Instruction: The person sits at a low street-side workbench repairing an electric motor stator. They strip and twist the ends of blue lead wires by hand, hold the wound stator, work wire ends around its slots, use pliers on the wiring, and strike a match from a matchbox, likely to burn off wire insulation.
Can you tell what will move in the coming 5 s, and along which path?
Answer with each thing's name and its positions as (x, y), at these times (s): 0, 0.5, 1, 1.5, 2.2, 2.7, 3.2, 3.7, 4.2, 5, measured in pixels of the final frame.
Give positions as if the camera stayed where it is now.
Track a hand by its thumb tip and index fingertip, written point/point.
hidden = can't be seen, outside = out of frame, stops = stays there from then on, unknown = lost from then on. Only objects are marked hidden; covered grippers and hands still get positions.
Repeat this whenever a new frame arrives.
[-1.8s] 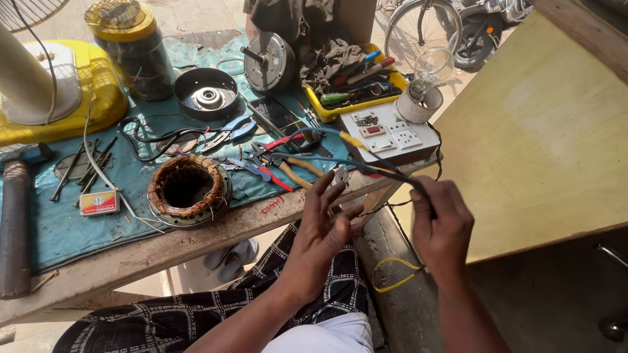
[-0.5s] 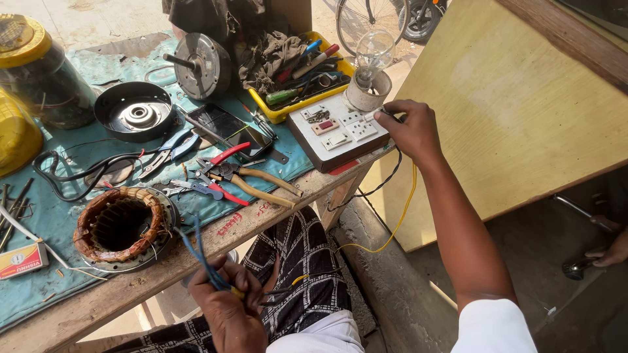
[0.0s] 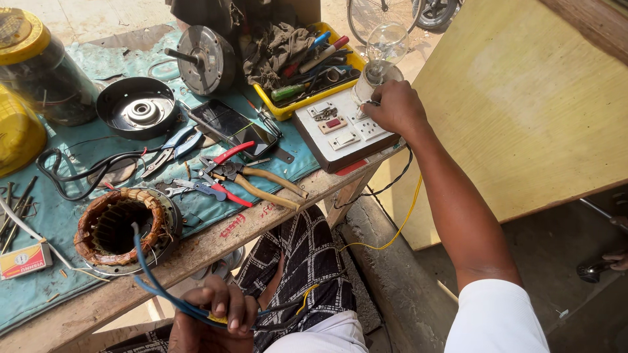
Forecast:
test lead with blue probes, yellow wire and white plug: (302, 299) (271, 313) (272, 313) (257, 322) (255, 312) (258, 310) (255, 310) stops
left hand: (179, 305)/(206, 286) (235, 308)/(247, 301) (233, 317)/(236, 298) (180, 333)/(183, 318) (181, 302)/(180, 290) stops
right hand: (364, 109)/(377, 102) (326, 214)/(326, 206) (250, 309)/(246, 287) (254, 248)/(247, 244) (254, 247)/(247, 241) (257, 245)/(249, 241) (255, 246)/(248, 243) stops

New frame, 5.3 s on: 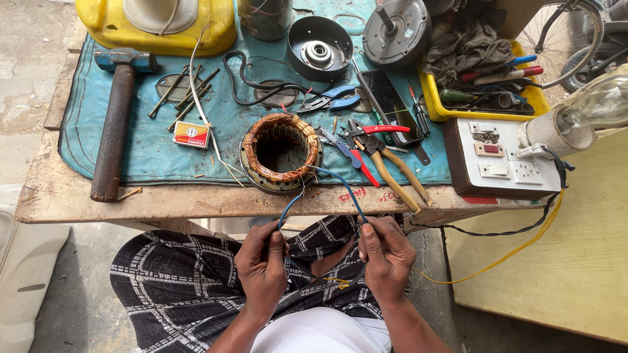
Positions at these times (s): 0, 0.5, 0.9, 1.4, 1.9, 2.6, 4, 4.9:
test lead with blue probes, yellow wire and white plug: (339, 281) (338, 281) (338, 280) (337, 279) (337, 280) (337, 279) (349, 266) (335, 270)
right hand: (366, 229)/(360, 220) (367, 230)/(361, 222) (364, 229)/(359, 222) (369, 231)/(363, 222) (366, 230)/(361, 222) (368, 231)/(362, 223) (406, 236)/(403, 226) (362, 231)/(364, 221)

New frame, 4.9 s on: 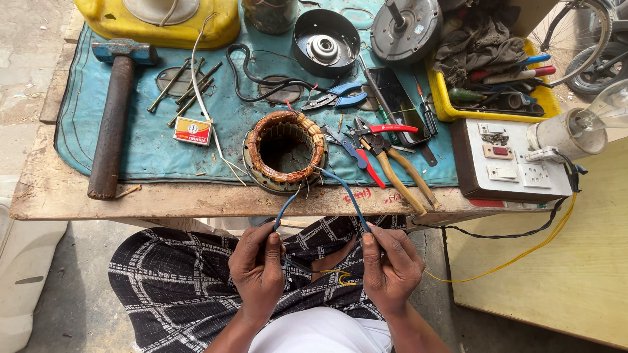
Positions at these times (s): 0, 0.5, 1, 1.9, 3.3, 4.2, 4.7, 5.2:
test lead with blue probes, yellow wire and white plug: (339, 275) (339, 275) (338, 274) (306, 275) (357, 247) (350, 288) (377, 307) (343, 298)
left hand: (277, 237)/(279, 226) (280, 234)/(283, 221) (282, 233)/(285, 223) (283, 265)/(294, 261) (345, 250)/(354, 238) (252, 264)/(260, 250) unknown
right hand: (368, 235)/(370, 225) (368, 234)/(369, 223) (365, 234)/(366, 224) (303, 287)/(309, 275) (372, 265)/(385, 255) (349, 298)/(347, 286) (360, 311)/(363, 307) (356, 278)/(362, 264)

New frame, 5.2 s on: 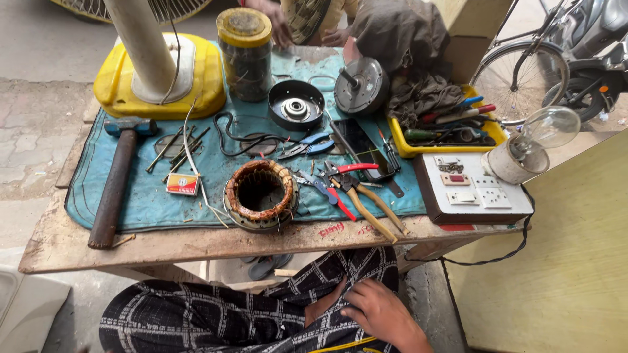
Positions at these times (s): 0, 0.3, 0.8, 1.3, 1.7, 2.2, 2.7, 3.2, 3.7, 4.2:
right hand: (342, 316)/(348, 301) (320, 311)/(324, 297) (322, 292)/(324, 281) (305, 240)/(308, 223) (299, 214)/(302, 210) (291, 221)/(295, 209) (293, 217)/(297, 212) (300, 200)/(306, 200) (296, 208)/(305, 194) (298, 206)/(304, 192)

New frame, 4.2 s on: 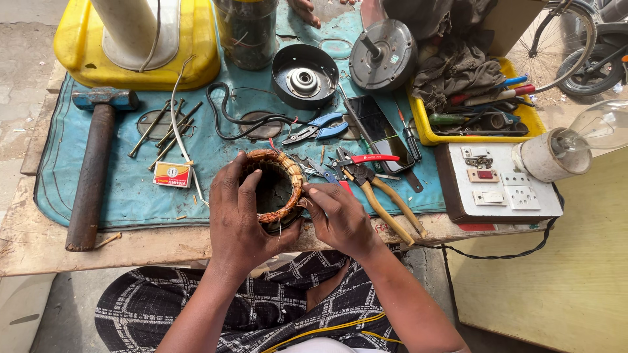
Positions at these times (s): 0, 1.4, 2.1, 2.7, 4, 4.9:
left hand: (297, 219)/(259, 171) (295, 218)/(262, 171) (298, 195)/(297, 183) (296, 197)/(304, 184) (287, 197)/(302, 188) (297, 202)/(300, 195)
right hand: (306, 202)/(314, 190) (306, 193)/(306, 187) (306, 195)/(317, 189) (302, 201)/(314, 185) (302, 204)/(308, 191) (312, 215)/(314, 208)

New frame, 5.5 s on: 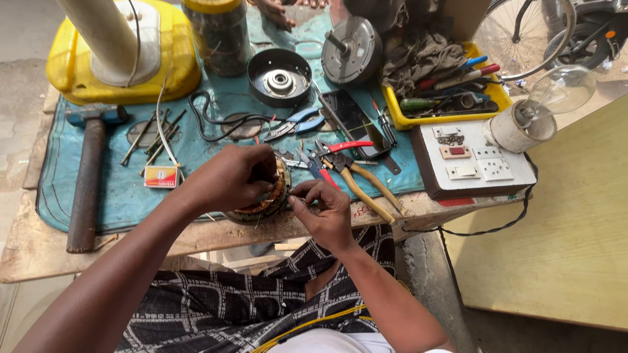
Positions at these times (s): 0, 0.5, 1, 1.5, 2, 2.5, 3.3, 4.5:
left hand: (264, 187)/(270, 169) (266, 192)/(269, 173) (267, 192)/(271, 168) (267, 190)/(273, 164) (268, 189)/(273, 165) (267, 191)/(273, 169) (275, 177)/(267, 165) (277, 185)/(269, 169)
right hand: (293, 200)/(306, 205) (288, 195)/(291, 184) (289, 193)/(289, 187) (291, 199)/(290, 192) (286, 197)/(288, 188) (289, 185)/(289, 178) (292, 184)/(290, 174) (294, 199)/(295, 189)

